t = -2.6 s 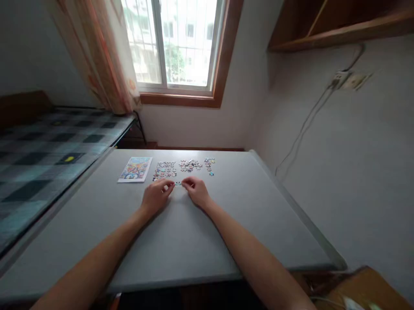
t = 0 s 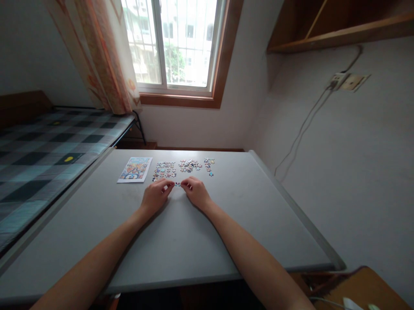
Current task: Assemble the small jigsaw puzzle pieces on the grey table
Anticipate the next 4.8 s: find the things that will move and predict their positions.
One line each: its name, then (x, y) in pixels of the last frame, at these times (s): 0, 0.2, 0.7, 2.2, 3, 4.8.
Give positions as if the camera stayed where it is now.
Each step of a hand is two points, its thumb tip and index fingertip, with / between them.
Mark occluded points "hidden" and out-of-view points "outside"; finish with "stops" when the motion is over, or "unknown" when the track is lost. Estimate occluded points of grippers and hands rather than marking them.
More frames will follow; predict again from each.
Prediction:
small jigsaw piece: (178, 183) (180, 182) (217, 168) hidden hidden (216, 165)
right hand: (182, 185)/(180, 187) (183, 183)/(181, 185) (219, 168)/(217, 169) (208, 167)/(211, 166) (209, 168)/(212, 166) (193, 178)/(190, 176)

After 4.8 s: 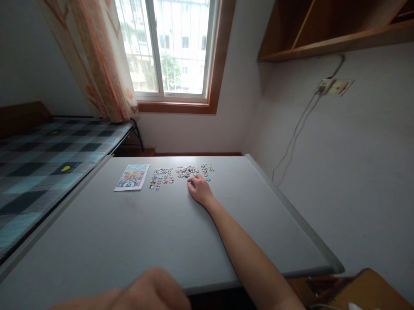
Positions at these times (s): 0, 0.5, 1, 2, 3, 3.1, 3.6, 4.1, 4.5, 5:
small bluish jigsaw piece: hidden hidden hidden hidden (184, 183) (179, 185) (178, 188) stops
right hand: (190, 184)/(187, 182) (190, 184)/(187, 183) (191, 182)/(189, 177) (193, 182)/(192, 180) (184, 184)/(185, 182) (179, 186)/(180, 183) (178, 187)/(180, 186) stops

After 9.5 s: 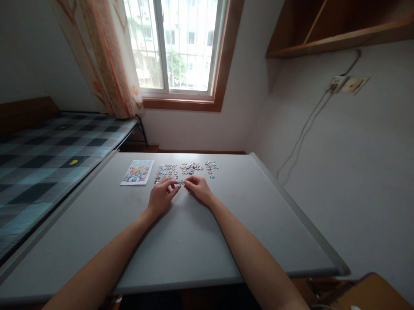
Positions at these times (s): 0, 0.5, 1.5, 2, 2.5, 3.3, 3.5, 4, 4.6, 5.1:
small bluish jigsaw piece: (182, 183) (182, 183) (182, 184) (181, 184) (183, 185) (181, 184) (181, 183) (192, 176) (217, 174) (216, 173)
right hand: (184, 182)/(184, 184) (184, 182)/(185, 185) (184, 182)/(185, 185) (184, 184)/(183, 184) (184, 184)/(185, 187) (184, 184)/(183, 183) (183, 184)/(182, 183) (195, 175)/(193, 176) (220, 173)/(219, 174) (219, 174)/(216, 173)

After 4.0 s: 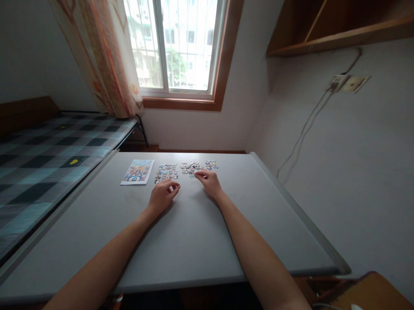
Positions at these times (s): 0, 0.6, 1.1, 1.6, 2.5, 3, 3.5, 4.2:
small bluish jigsaw piece: (193, 176) (217, 173) stops
right hand: (195, 175)/(193, 176) (220, 173)/(219, 173) (219, 173)/(216, 173) (218, 174)/(214, 172) (186, 183)/(186, 173) (186, 178)/(188, 170) (189, 177)/(191, 171) (199, 172)/(196, 170)

